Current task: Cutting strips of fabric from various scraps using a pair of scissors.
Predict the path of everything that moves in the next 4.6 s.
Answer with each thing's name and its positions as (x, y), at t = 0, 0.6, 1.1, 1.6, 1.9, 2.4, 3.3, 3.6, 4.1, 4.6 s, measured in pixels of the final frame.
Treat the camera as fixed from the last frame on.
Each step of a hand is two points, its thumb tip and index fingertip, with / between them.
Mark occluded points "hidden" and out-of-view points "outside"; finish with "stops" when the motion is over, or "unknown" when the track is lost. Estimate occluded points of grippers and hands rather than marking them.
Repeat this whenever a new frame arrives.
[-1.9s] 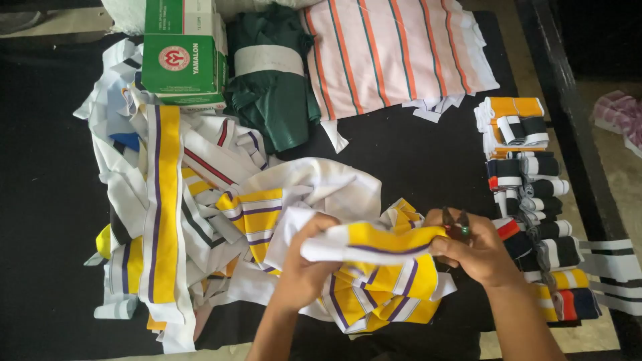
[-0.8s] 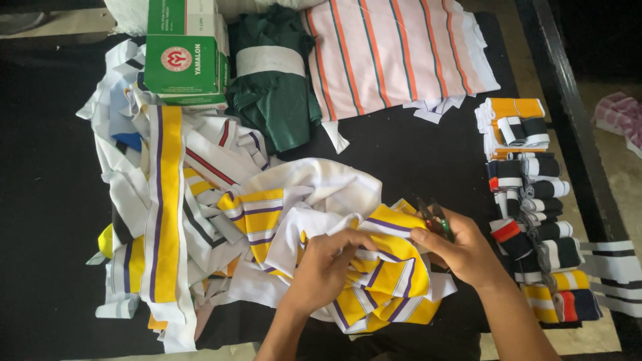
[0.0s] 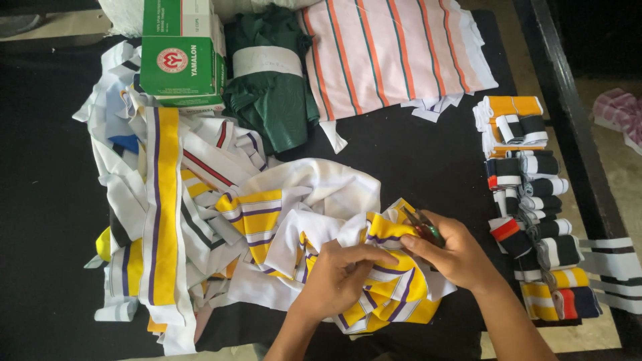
small thread snips: (424, 229) (421, 232) (420, 226) (420, 250) (417, 248) (413, 249) (410, 247) (408, 247) (407, 245) (405, 251)
left hand: (374, 258)/(396, 258) (389, 257)/(395, 244) (385, 252)/(394, 233) (381, 248)/(383, 225) (380, 249)/(383, 224) (384, 254)/(391, 230) (383, 254)/(391, 228) (383, 256)/(392, 230) (383, 255)/(388, 226) (385, 260)/(390, 229)
right hand: (406, 241)/(406, 243) (401, 246)/(396, 239) (401, 238)/(392, 225) (411, 259)/(395, 249) (413, 256)/(394, 240) (413, 254)/(397, 243) (412, 255)/(397, 240) (408, 257)/(393, 241) (411, 252)/(397, 234) (407, 261)/(392, 242)

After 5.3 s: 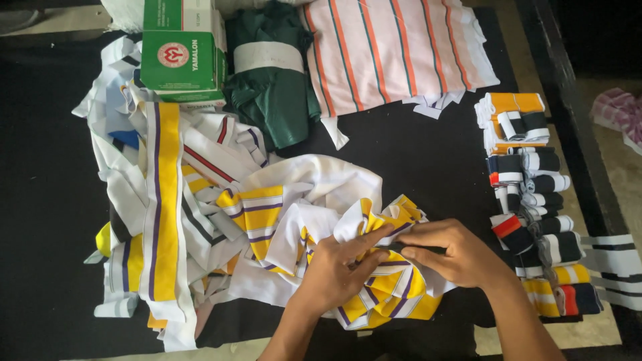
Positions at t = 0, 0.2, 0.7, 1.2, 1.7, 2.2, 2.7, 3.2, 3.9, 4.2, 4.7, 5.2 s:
small thread snips: (404, 248) (402, 248) (415, 250) (418, 245) (407, 239) stops
left hand: (385, 258)/(391, 226) (384, 258)/(390, 225) (378, 250)/(391, 228) (381, 242)/(383, 222) (382, 244)/(385, 221) (381, 244)/(385, 218) (381, 243)/(381, 217) (382, 245)/(382, 216) (384, 246)/(386, 219) (384, 245)/(383, 217) (384, 248)/(386, 221) (379, 241)/(384, 216)

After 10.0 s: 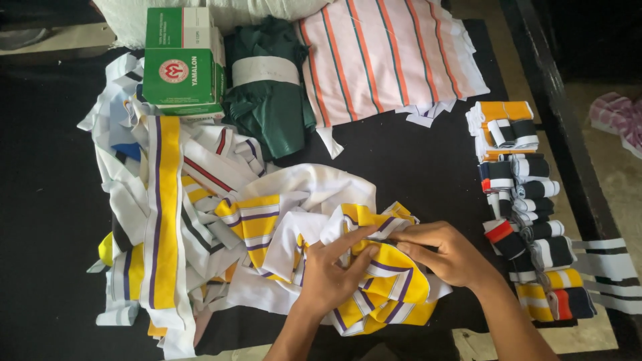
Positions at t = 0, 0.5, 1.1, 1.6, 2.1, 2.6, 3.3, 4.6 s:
small thread snips: (396, 243) (400, 242) (419, 233) (408, 245) (414, 249) (411, 246) hidden hidden
left hand: (376, 251)/(376, 225) (373, 245)/(374, 224) (364, 241)/(370, 229) (360, 242)/(373, 230) (372, 247)/(371, 219) (372, 248)/(368, 218) stops
right hand: (404, 253)/(387, 240) (408, 249)/(389, 237) (411, 247)/(398, 233) (404, 259)/(395, 257) (404, 258)/(397, 266) (404, 253)/(394, 261) (392, 250)/(380, 252) (395, 250)/(382, 253)

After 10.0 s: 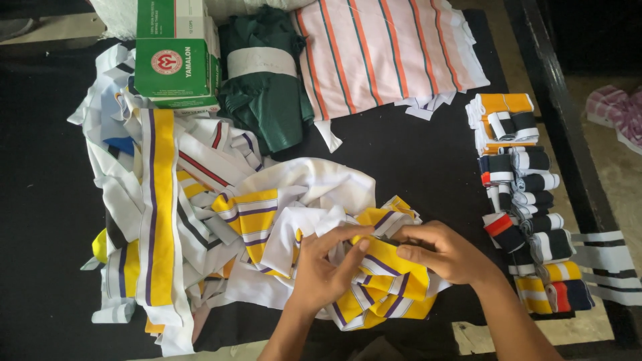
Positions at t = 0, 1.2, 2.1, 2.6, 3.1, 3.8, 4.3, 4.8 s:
left hand: (367, 240)/(373, 228) (374, 245)/(370, 219) (378, 248)/(372, 216) (377, 248)/(371, 215) (376, 246)/(371, 217) (377, 248)/(372, 215) (381, 249)/(375, 215) (376, 246)/(372, 214)
right hand: (399, 256)/(393, 258) (403, 245)/(391, 253) (395, 249)/(382, 243) (395, 249)/(384, 246) stops

